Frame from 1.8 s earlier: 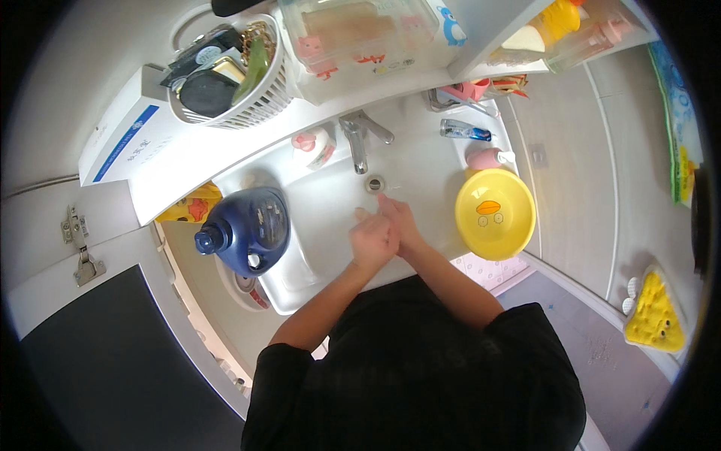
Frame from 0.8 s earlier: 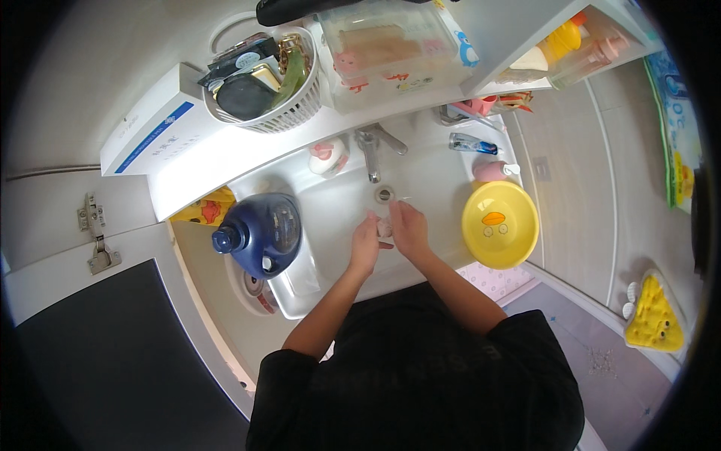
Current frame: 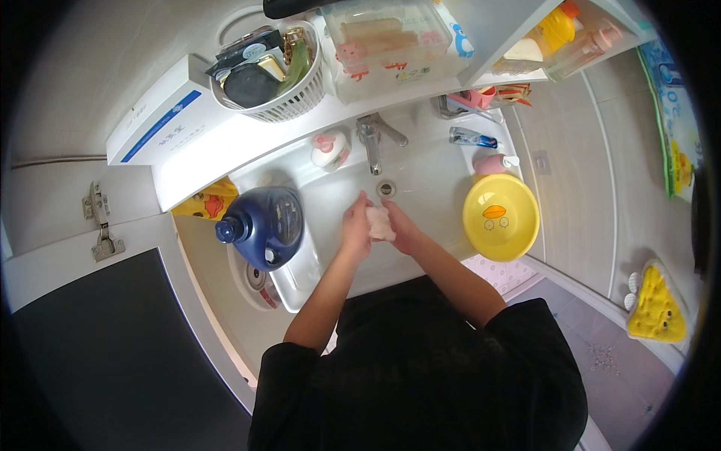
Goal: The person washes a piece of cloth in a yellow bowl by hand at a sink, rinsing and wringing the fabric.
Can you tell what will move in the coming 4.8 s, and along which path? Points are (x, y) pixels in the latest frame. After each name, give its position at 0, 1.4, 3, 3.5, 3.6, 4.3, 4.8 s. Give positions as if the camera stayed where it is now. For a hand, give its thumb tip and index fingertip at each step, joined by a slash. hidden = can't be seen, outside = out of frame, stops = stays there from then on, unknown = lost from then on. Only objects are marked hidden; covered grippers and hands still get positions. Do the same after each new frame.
small pale pink cloth: (380, 223) (385, 230) (393, 268) stops
left hand: (363, 197)/(373, 205) (373, 210)/(368, 216) unknown
right hand: (385, 199)/(372, 210) (389, 207)/(389, 215) (603, 367)/(582, 309) (577, 318)/(547, 267) (570, 315)/(539, 267) (597, 337)/(576, 289) (655, 346)/(668, 297)

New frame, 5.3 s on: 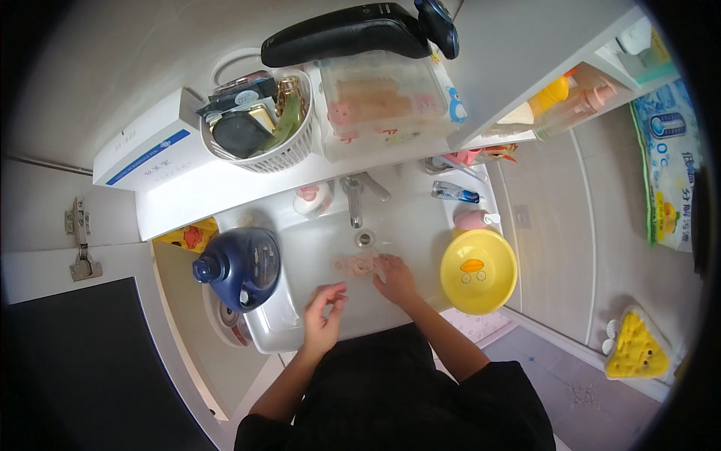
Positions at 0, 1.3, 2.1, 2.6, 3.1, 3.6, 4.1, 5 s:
small pale pink cloth: (358, 265) (364, 260) (363, 278) (363, 290) (364, 290) (364, 290) (365, 290) (358, 268)
left hand: (340, 304)/(340, 287) (346, 257)/(344, 253) (384, 280)/(376, 287) (372, 262)/(365, 267) (376, 271)/(367, 276) (391, 286)/(383, 290) (365, 258)/(361, 258) (345, 248)/(351, 256)
right hand: (377, 275)/(376, 259) (380, 260)/(373, 254) (364, 255)/(361, 268) (358, 266)/(353, 272) (356, 271)/(355, 276) (363, 260)/(359, 266) (358, 272)/(352, 279) (370, 266)/(372, 258)

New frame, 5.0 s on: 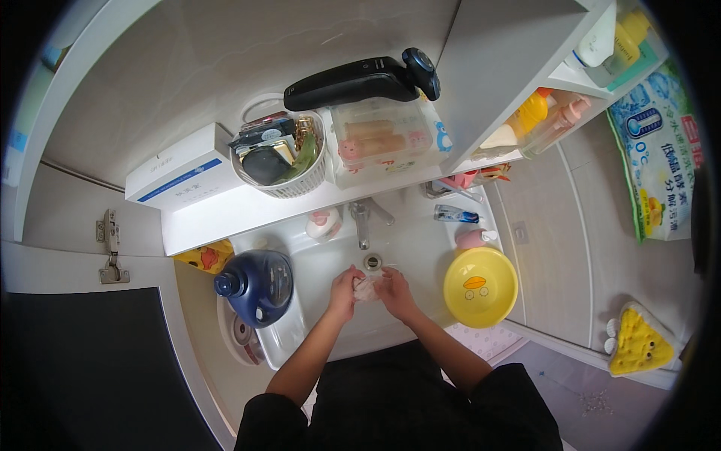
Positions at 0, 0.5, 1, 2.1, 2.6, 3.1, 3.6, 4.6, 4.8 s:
small pale pink cloth: (366, 288) (367, 282) (366, 285) (367, 296) (371, 294) (367, 302) (362, 310) (361, 298) (367, 288)
left hand: (353, 270)/(359, 277) (354, 285)/(357, 272) (369, 292)/(361, 270) (355, 300)/(358, 287) (358, 283)/(357, 292) (380, 282)/(374, 292) (362, 278)/(357, 289) (354, 278)/(361, 286) (361, 287)/(368, 288)
right hand: (377, 286)/(379, 279) (379, 290)/(381, 274) (370, 300)/(366, 285) (384, 295)/(386, 282) (379, 278)/(379, 284) (370, 278)/(363, 284) (361, 287)/(356, 294) (366, 288)/(369, 284) (367, 286)/(374, 261)

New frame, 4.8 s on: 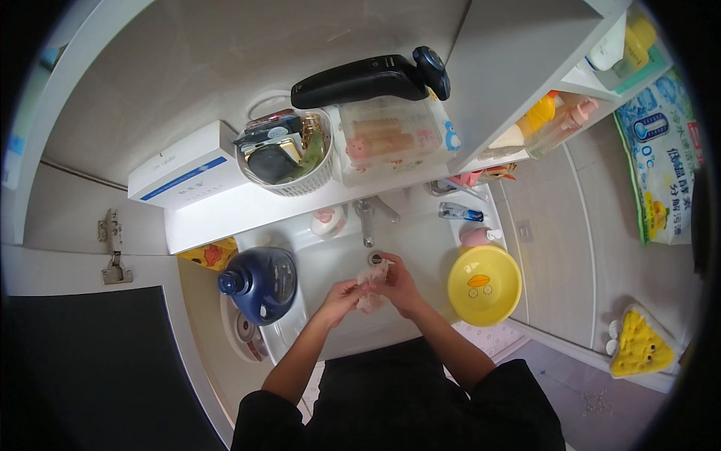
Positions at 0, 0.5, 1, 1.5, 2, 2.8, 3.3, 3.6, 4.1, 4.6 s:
small pale pink cloth: (371, 285) (372, 283) (376, 284) (371, 291) hidden hidden (375, 264) (362, 292) (379, 282) (374, 290)
left hand: (364, 284)/(371, 286) (360, 284)/(359, 285) (337, 296)/(348, 286) (355, 284)/(352, 282) (379, 275)/(372, 289) (379, 280)/(371, 291) (350, 271)/(362, 275) (348, 273)/(360, 277) (377, 290)/(370, 293) (379, 279)/(372, 284)
right hand: (371, 283)/(378, 258) (378, 284)/(377, 279) (415, 279)/(406, 278) (389, 286)/(395, 284) (369, 271)/(364, 277) (368, 276)/(360, 284) (364, 295)/(358, 278) (378, 275)/(380, 264) (380, 262)/(368, 267) (368, 275)/(359, 279)

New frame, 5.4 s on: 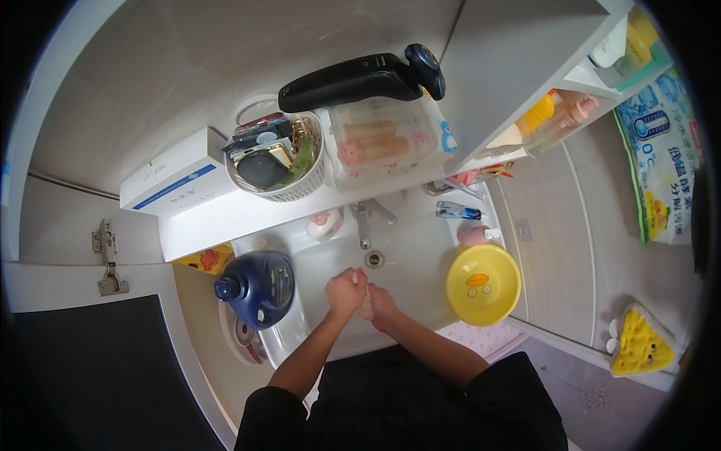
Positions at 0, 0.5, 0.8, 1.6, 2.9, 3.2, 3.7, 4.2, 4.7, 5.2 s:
small pale pink cloth: (365, 303) (364, 296) (372, 283) hidden (363, 279) (376, 293) (367, 308) (368, 308) (369, 308) (379, 315)
left hand: (362, 270)/(356, 281) (349, 270)/(347, 277) (390, 292)/(380, 296) (370, 279)/(363, 288) (351, 277)/(355, 280) (371, 282)/(372, 291) (366, 271)/(361, 284) (376, 286)/(372, 295) (367, 284)/(365, 284) (375, 283)/(370, 291)
right hand: (365, 281)/(356, 286) (369, 276)/(361, 281) (372, 272)/(363, 277) (364, 278)/(356, 287) (377, 280)/(374, 276) (377, 267)/(369, 273) (367, 274)/(357, 282) (372, 273)/(365, 282) (366, 277)/(357, 285) (370, 276)/(366, 283)

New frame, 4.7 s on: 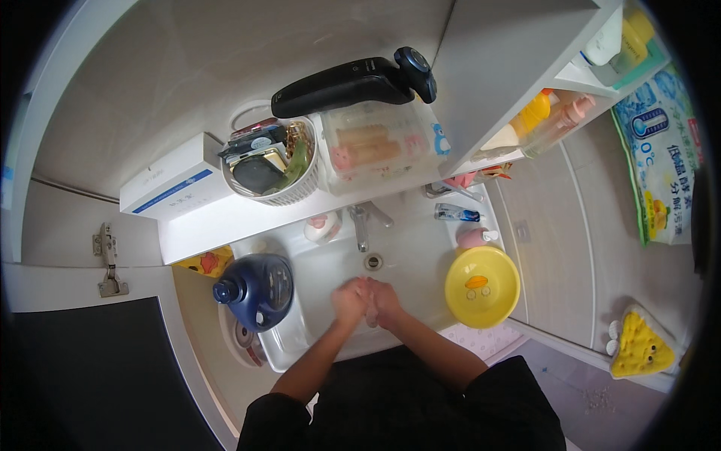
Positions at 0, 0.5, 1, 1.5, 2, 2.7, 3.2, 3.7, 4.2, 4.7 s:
small pale pink cloth: (371, 309) (381, 317) (379, 314) (369, 298) (370, 291) (375, 287) (386, 299) (373, 299) (375, 294) (378, 288)
left hand: (369, 285)/(368, 285) (378, 284)/(373, 292) (379, 288)/(377, 289) (360, 273)/(360, 285) (355, 271)/(364, 275) (381, 289)/(373, 291) (390, 294)/(383, 295) (381, 281)/(373, 286) (394, 302)/(385, 303) (385, 285)/(377, 289)
right hand: (368, 278)/(360, 286) (373, 277)/(368, 284) (375, 275)/(368, 285) (367, 280)/(363, 286) (383, 280)/(383, 269) (376, 277)/(372, 282) (372, 284)/(366, 284) stops

